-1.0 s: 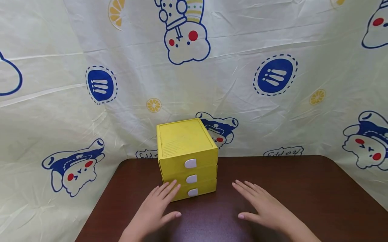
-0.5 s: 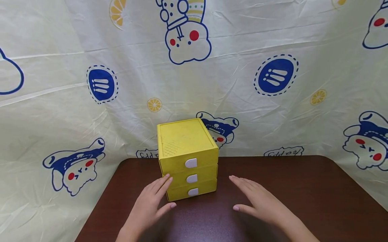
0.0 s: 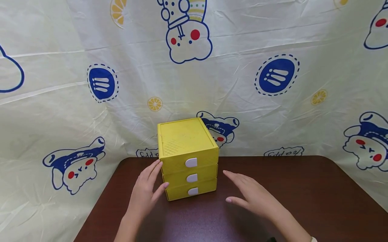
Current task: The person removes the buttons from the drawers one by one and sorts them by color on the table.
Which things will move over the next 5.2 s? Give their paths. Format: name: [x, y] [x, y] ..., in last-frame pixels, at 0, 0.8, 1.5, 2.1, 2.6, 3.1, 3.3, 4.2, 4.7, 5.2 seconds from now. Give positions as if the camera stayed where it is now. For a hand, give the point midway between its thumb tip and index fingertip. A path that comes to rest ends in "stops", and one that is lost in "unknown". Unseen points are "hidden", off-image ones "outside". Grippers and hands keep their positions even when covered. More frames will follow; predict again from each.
yellow drawer with white handle: [190, 162] [190, 162] [190, 162] [190, 162] [190, 163] [190, 164] [191, 166] [192, 172] [194, 176] [195, 179]
left hand: [173, 171] [168, 154] stops
right hand: [231, 184] [214, 170] [206, 166] [202, 166] [203, 165] [203, 168] [204, 169] [208, 180] [210, 188] [213, 196]

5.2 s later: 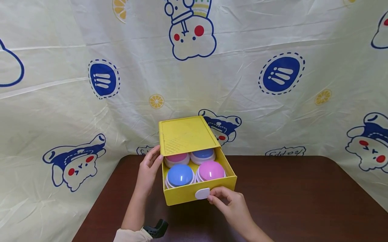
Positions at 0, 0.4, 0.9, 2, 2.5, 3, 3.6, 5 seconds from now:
yellow drawer with white handle: [198, 178] [199, 181] [200, 185] [201, 189] stops
right hand: [215, 196] [217, 202] [220, 212] [222, 222] [223, 223] [222, 228] [221, 228] [244, 205]

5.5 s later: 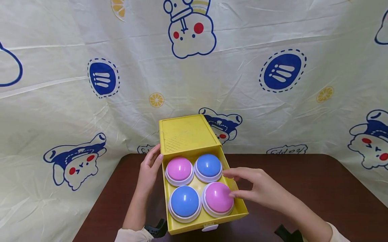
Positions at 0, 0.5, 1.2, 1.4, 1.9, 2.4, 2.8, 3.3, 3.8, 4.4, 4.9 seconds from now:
pink button with white base: [218, 199] [218, 199] [218, 199] [218, 199] [218, 197] [219, 187] [225, 177] [245, 173] [263, 179] [276, 195] [289, 202]
right hand: [232, 183] [225, 191] [224, 198] [223, 199] [223, 197] [225, 185] [231, 177] [252, 174] [270, 180] [282, 192] [292, 197]

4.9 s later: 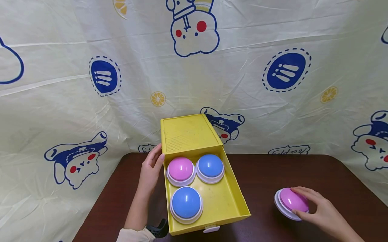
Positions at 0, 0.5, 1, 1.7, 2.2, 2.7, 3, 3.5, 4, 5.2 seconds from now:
right hand: [295, 199] [300, 199] [301, 199] [301, 197] [300, 191] [295, 182] [291, 180] [276, 177] [258, 176] [201, 188]

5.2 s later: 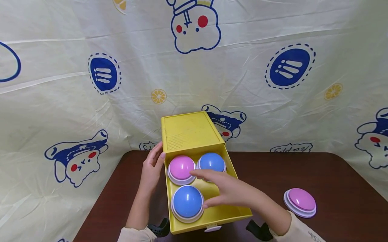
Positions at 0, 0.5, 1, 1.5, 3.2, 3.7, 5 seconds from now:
blue button with white base: [187, 203] [187, 203] [187, 203] [189, 202] [240, 170] [263, 179] [310, 226]
right hand: [202, 187] [196, 196] [194, 202] [196, 202] [248, 170] [272, 179] [315, 221]

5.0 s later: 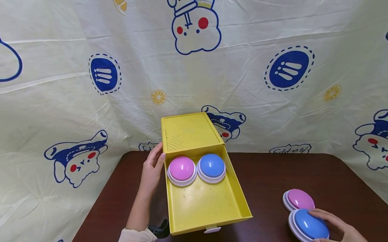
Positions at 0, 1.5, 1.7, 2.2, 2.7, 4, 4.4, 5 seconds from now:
blue button with white base: [309, 227] [313, 233] [317, 231] stops
right hand: [314, 221] [320, 229] [318, 223] [309, 205] [280, 185] [216, 171] [213, 170] [213, 173]

